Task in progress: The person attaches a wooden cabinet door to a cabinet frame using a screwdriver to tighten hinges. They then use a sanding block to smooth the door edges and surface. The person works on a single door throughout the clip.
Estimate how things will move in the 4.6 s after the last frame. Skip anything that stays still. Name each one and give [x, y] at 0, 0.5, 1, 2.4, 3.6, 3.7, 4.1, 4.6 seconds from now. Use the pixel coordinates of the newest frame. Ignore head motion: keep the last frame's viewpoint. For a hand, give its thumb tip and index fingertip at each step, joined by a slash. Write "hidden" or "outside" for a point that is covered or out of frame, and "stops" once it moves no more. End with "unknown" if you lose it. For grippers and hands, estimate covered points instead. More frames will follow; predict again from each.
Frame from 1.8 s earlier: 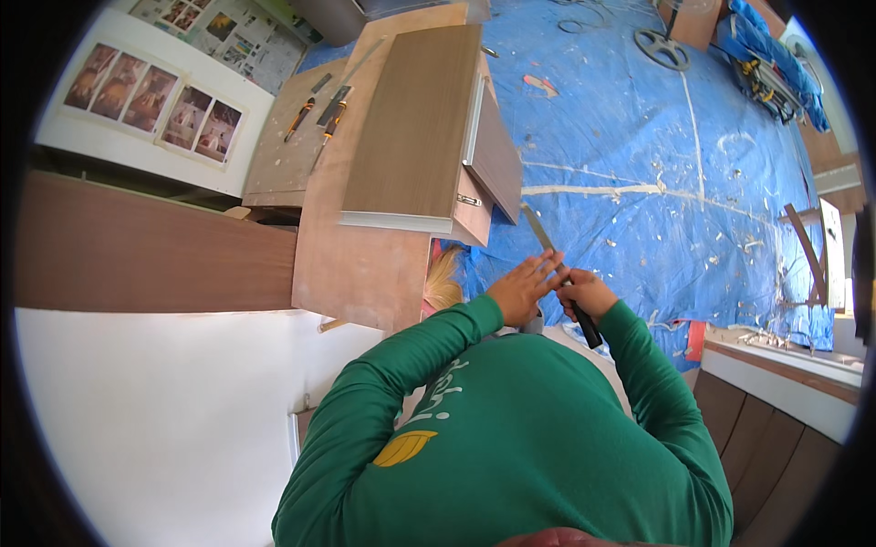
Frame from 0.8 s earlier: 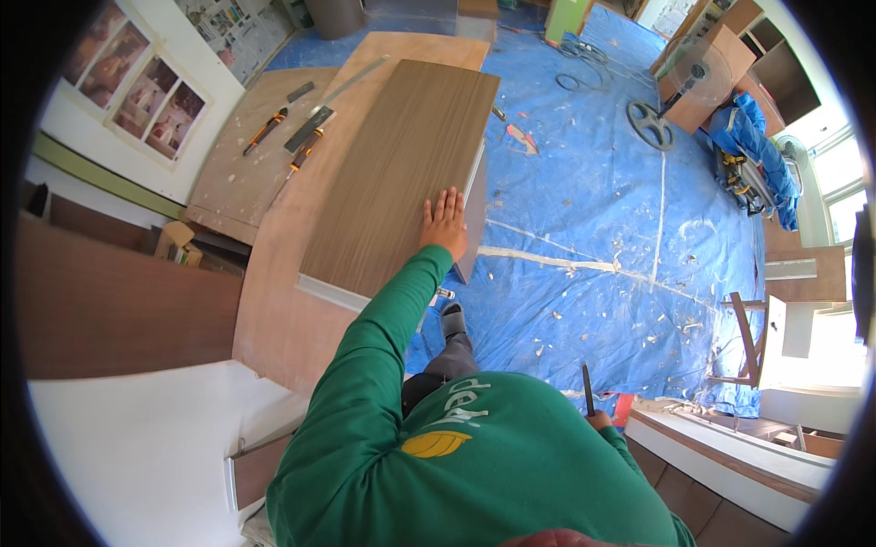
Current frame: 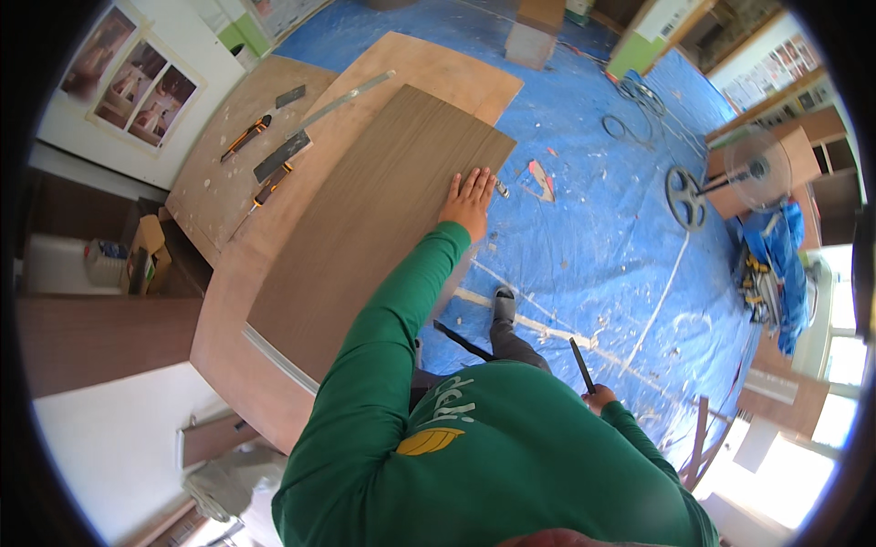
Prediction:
black-handled metal file: [586, 376] [635, 332] [637, 272] [609, 289] [595, 238] [590, 240] [596, 234] [595, 247]
left hand: [484, 209]/[491, 175] [528, 163]/[523, 136] [500, 182]/[505, 151] [363, 378]/[328, 385] [436, 311]/[410, 283] [422, 335]/[394, 310] [385, 390]/[343, 392] [444, 317]/[411, 296]
right hand: [581, 396]/[587, 397] [631, 361]/[637, 363] [624, 295]/[630, 295] [602, 303]/[609, 308] [612, 271]/[616, 270] [612, 271]/[616, 269] [613, 268]/[617, 266] [613, 280]/[616, 278]

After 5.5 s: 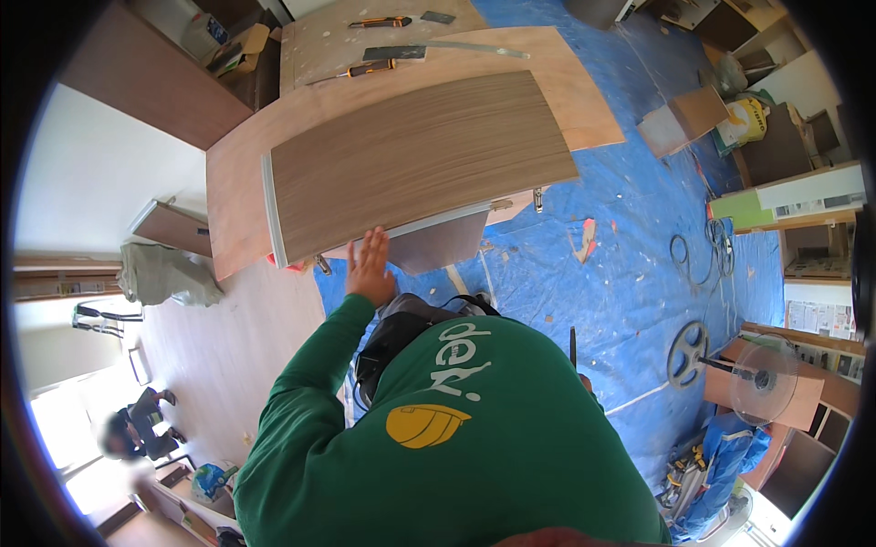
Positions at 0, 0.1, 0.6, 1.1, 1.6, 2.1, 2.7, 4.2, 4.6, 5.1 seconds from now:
black-handled metal file: [574, 356] [572, 348] [575, 342] [569, 343] [539, 347] [560, 162] [468, 73] [446, 51] stops
steel ruler: [476, 48] [476, 48] [476, 48] [476, 48] [476, 48] [476, 48] [476, 48] [442, 68] [446, 146] [477, 256]
left hand: [392, 268]/[389, 229] [367, 271]/[356, 233] [332, 303]/[326, 312] [403, 305]/[407, 306] [414, 227]/[405, 238] [386, 133]/[368, 116] [383, 140]/[364, 120] [385, 140]/[365, 119] [386, 135]/[366, 113] [349, 175]/[352, 142]
right hand: [560, 377]/[565, 382] [562, 367]/[567, 371] [561, 356]/[566, 358] [559, 355]/[563, 358] [526, 358]/[530, 366] [566, 178]/[573, 176] [480, 72]/[483, 65] [443, 74]/[439, 78] [453, 135]/[448, 140] [488, 227]/[486, 232]

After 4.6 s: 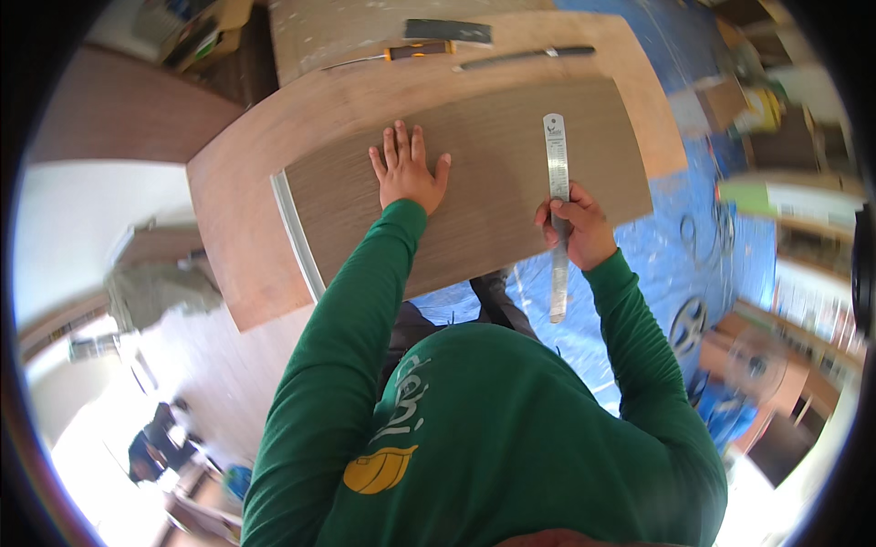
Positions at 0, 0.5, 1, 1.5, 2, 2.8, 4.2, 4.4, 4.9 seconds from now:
steel ruler: [558, 216] [559, 302] [550, 249] [545, 250] [404, 336] [375, 345] [367, 330] stops
left hand: [445, 158]/[413, 126] [399, 210]/[398, 166] [396, 208]/[395, 164] [408, 209]/[405, 161] stops
right hand: [558, 193]/[545, 191] [566, 272]/[560, 274] [546, 263]/[544, 249] [531, 267]/[536, 260] [392, 330]/[395, 322] [364, 337]/[366, 332] [356, 321]/[355, 332] [349, 325]/[348, 327] [342, 319]/[345, 324]

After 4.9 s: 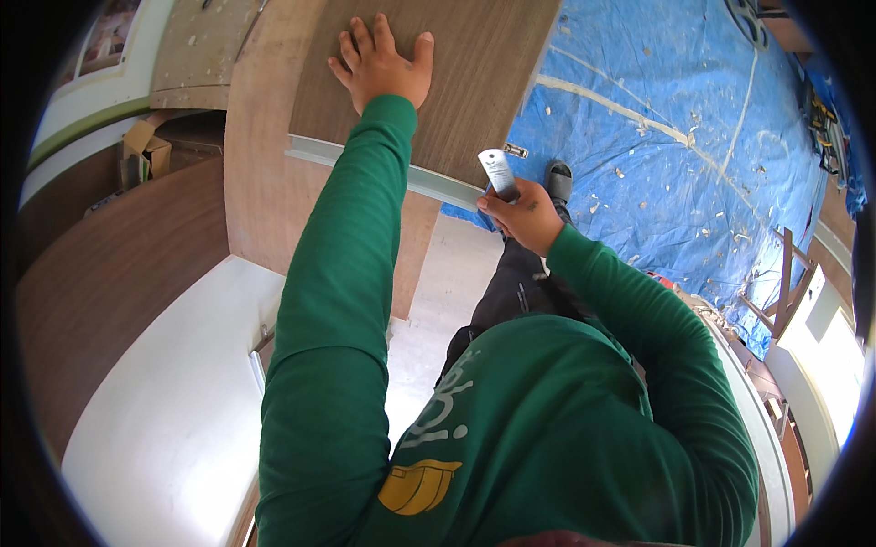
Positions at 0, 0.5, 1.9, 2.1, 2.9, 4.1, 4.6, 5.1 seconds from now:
steel ruler: [515, 201] [549, 215] [558, 52] [550, 158] [551, 191] [519, 164] [521, 201] [506, 201]
right hand: [479, 201]/[488, 205] [522, 208]/[531, 222] [554, 58]/[550, 50] [537, 154]/[528, 140] [525, 188]/[510, 169] [516, 176]/[511, 163] [505, 197]/[500, 190] [495, 202]/[488, 191]

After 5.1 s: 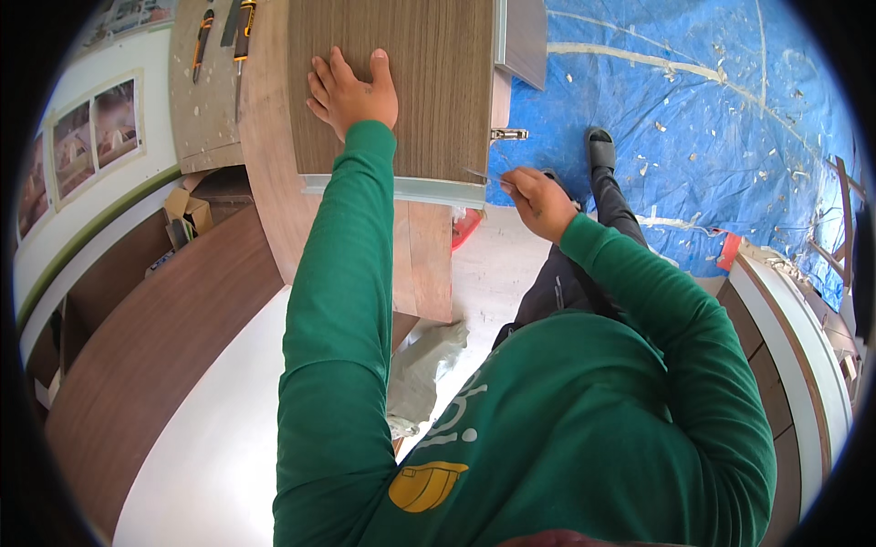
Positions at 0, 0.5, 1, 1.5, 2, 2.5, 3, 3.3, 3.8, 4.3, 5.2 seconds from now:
steel ruler: [523, 187] [520, 200] [521, 179] [515, 184] [522, 192] [565, 207] [523, 159] [530, 139] [526, 75] [538, 1] [525, 55]
right hand: [511, 190]/[501, 182] [507, 201]/[496, 188] [502, 182]/[503, 178] [492, 193]/[493, 188] [510, 198]/[500, 184] [550, 213]/[550, 199] [517, 168]/[526, 164] [505, 163]/[517, 150] [505, 88]/[521, 83] outside/[511, 3] [504, 63]/[507, 55]

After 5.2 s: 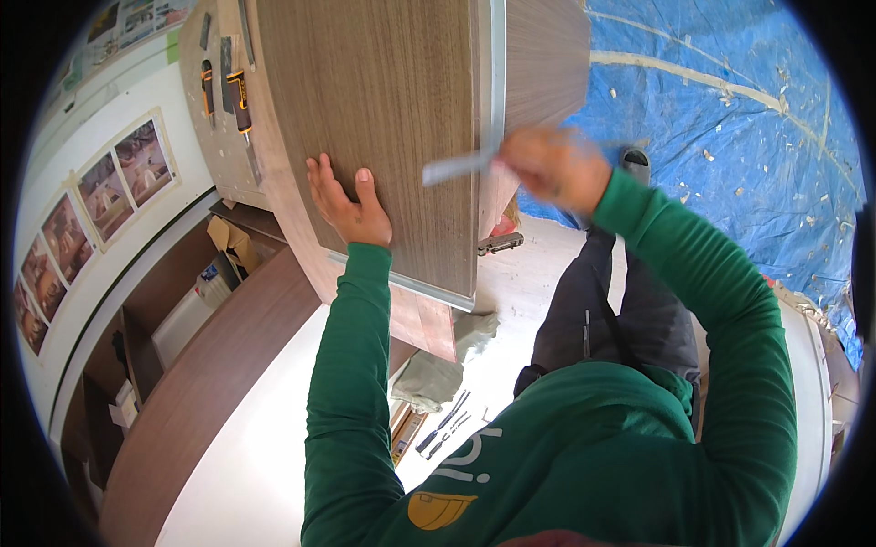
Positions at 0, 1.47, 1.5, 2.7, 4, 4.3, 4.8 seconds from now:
steel ruler: [527, 156] [552, 4] [561, 49] outside hidden outside outside
right hand: [501, 169]/[506, 158] [518, 6]/[542, 7] [517, 54]/[543, 51] outside/[529, 2] outside outside outside

